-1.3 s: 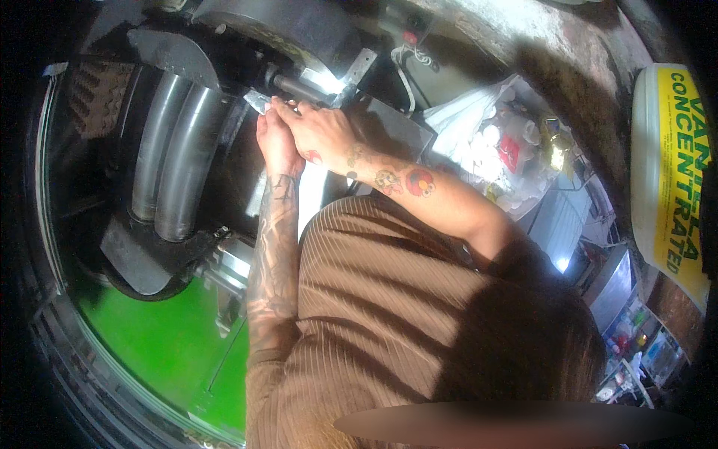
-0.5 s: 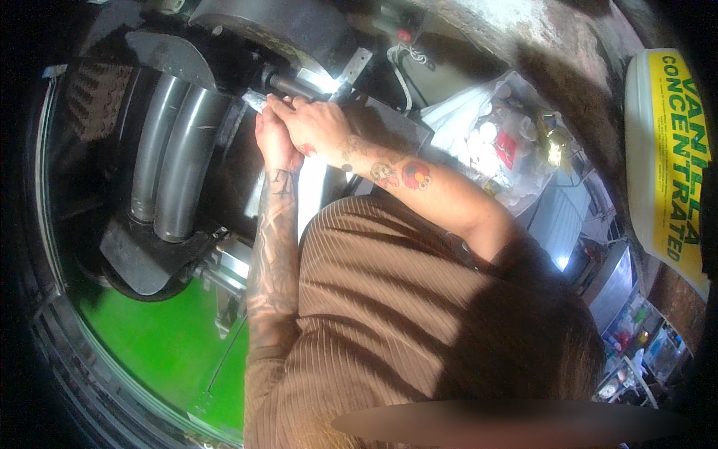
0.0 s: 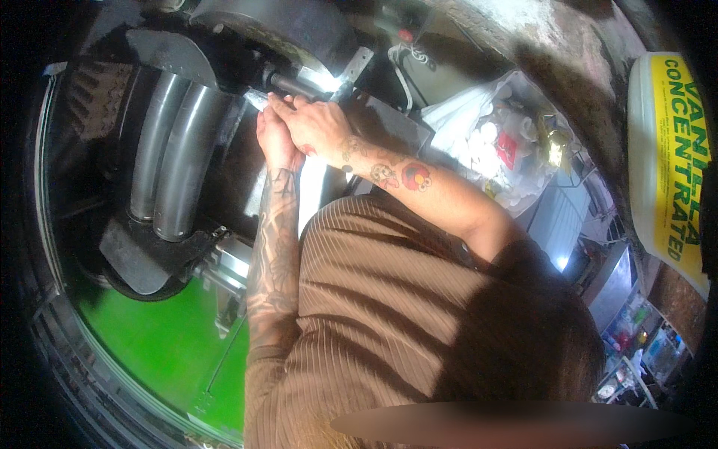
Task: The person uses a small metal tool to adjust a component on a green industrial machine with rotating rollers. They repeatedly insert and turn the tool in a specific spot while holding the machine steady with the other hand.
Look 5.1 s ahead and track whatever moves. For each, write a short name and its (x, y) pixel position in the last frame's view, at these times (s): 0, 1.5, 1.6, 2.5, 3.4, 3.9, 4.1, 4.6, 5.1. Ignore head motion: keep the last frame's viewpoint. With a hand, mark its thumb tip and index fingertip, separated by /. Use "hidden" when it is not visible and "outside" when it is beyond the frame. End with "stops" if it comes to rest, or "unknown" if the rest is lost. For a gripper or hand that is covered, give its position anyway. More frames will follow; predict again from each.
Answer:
knife with a brown wooden handle: (271, 108) (249, 109) (246, 107) (241, 89) (247, 90) (281, 131) (275, 147) (217, 205) (227, 232)
left hand: (268, 103)/(279, 99) (233, 98)/(256, 94) (231, 96)/(255, 92) (233, 104)/(251, 95) (237, 176)/(242, 167) (265, 144)/(281, 131) (265, 152)/(275, 145) (211, 205)/(216, 200) (222, 233)/(227, 228)
right hand: (303, 131)/(277, 97) (242, 113)/(236, 117) (240, 110)/(234, 114) (232, 81)/(235, 92) (240, 91)/(244, 89) (296, 150)/(289, 148) (291, 175)/(286, 167) (241, 60)/(232, 49) (232, 49)/(226, 44)

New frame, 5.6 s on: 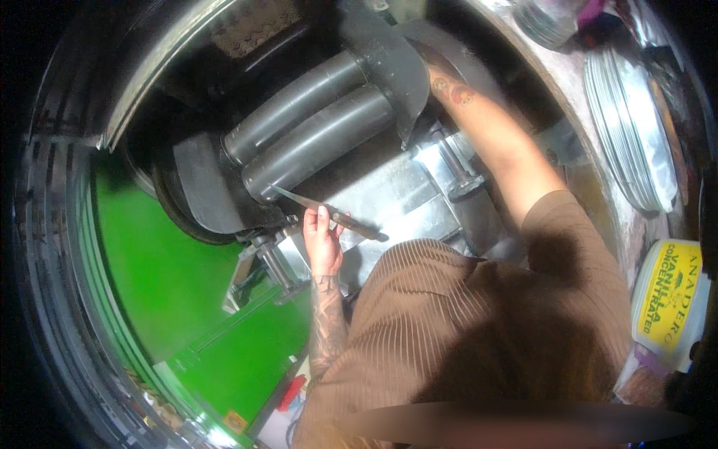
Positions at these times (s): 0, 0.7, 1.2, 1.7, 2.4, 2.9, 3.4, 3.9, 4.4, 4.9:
knife with a brown wooden handle: (326, 211) (442, 184) (417, 152) (415, 139) (416, 131) (416, 127) (439, 82) (437, 52) (392, 11) outside
left hand: (319, 209)/(323, 209) (437, 178)/(439, 182) (415, 138)/(439, 150) (410, 136)/(428, 141) (418, 109)/(429, 114) (427, 149)/(417, 146) (357, 218)/(348, 215) stops
right hand: (391, 67)/(388, 57) (458, 204)/(441, 209) (416, 147)/(408, 149) (419, 144)/(414, 135) (409, 118)/(404, 123) (417, 124)/(413, 119) (446, 77)/(451, 69) (472, 19)/(460, 23) outside/(410, 11) outside/(377, 13)

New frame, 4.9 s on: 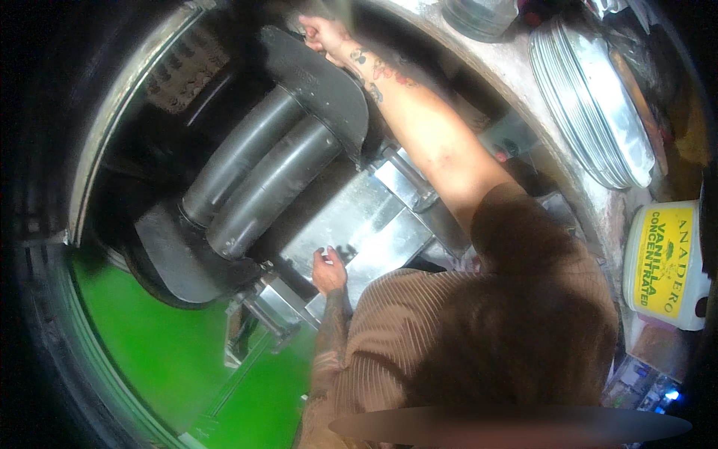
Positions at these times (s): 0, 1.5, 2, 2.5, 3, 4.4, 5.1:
right hand: (297, 22)/(301, 39) (285, 15)/(283, 30) (283, 25)/(279, 35) (285, 25)/(282, 36) (279, 18)/(277, 30) (287, 29)/(279, 42) (292, 26)/(284, 36)

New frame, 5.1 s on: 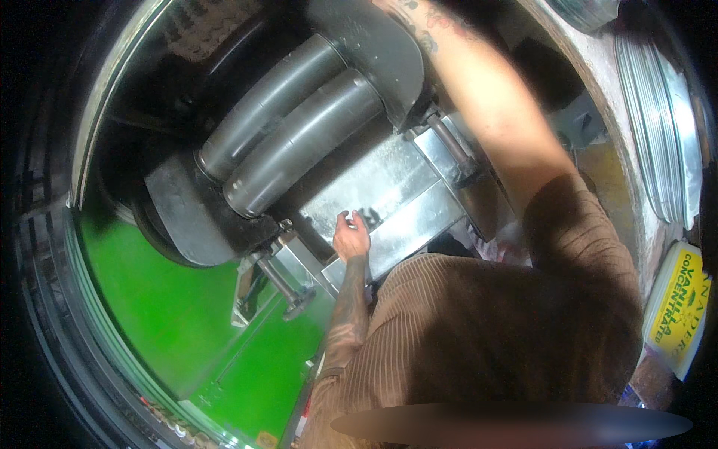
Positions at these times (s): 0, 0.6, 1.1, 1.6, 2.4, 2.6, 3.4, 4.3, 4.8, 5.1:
knife with a brown wooden handle: hidden (459, 123) (471, 178) (426, 165) (435, 155) (456, 152) (443, 155) (413, 136) (421, 140) (440, 125)
left hand: (354, 213)/(345, 214) (371, 204)/(366, 199) (437, 193)/(428, 179) (394, 215)/(390, 207) (460, 263)/(470, 239) (507, 350)/(551, 329) (537, 404)/(576, 385) (398, 127)/(413, 131) (413, 128)/(422, 131) (429, 117)/(441, 120)
right hand: outside (505, 114)/(470, 105) (465, 190)/(465, 167) (416, 172)/(424, 158) (433, 162)/(435, 141) (455, 161)/(452, 145) (439, 168)/(442, 146) (423, 159)/(419, 135) (434, 164)/(426, 143) (446, 152)/(444, 128)

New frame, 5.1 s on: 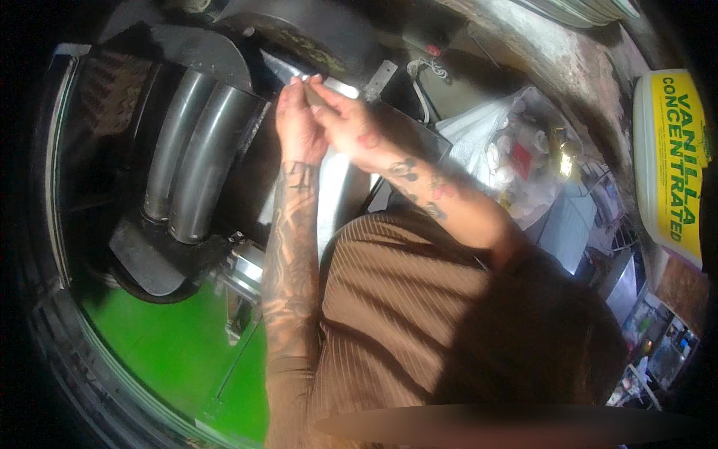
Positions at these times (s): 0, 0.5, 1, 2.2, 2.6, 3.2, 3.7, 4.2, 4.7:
knife with a brown wooden handle: (305, 89) (303, 108) (292, 103) (298, 109) (296, 110) (298, 108) (298, 110) (295, 108) (290, 89)
left hand: (294, 87)/(309, 84) (288, 100)/(307, 96) (284, 100)/(305, 92) (287, 108)/(302, 100) (286, 111)/(304, 104) (289, 109)/(305, 102) (288, 109)/(305, 102) (287, 109)/(304, 104) (290, 87)/(302, 79)
right hand: (317, 111)/(313, 89) (316, 125)/(314, 101) (321, 125)/(303, 106) (329, 137)/(296, 105) (327, 141)/(299, 108) (334, 141)/(303, 105) (334, 143)/(303, 107) (329, 144)/(304, 107) (310, 98)/(303, 96)

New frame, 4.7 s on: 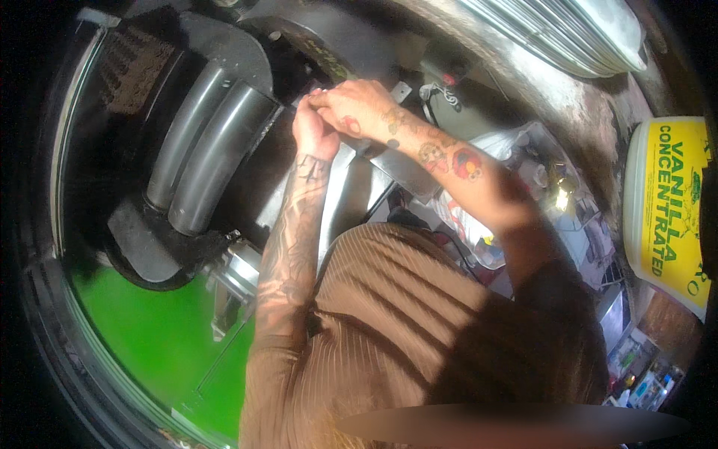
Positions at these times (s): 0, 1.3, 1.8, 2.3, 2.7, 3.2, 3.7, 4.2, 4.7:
knife with a brown wooden handle: (307, 99) (300, 101) (303, 99) (306, 96) (313, 78) (310, 67) (308, 47) (303, 39) (304, 51)
left hand: (307, 96)/(319, 90) (305, 98)/(315, 91) (299, 97)/(311, 89) (306, 85)/(323, 76) (316, 65)/(317, 63) (314, 50)/(321, 49) (297, 41)/(307, 37) (285, 39)/(295, 31) (284, 47)/(290, 42)
right hand: (327, 111)/(320, 107) (327, 115)/(323, 112) (321, 119)/(319, 115) (320, 89)/(306, 63) (320, 44)/(309, 19) (311, 21)/outside (281, 17)/outside (273, 17)/outside (282, 26)/(261, 7)

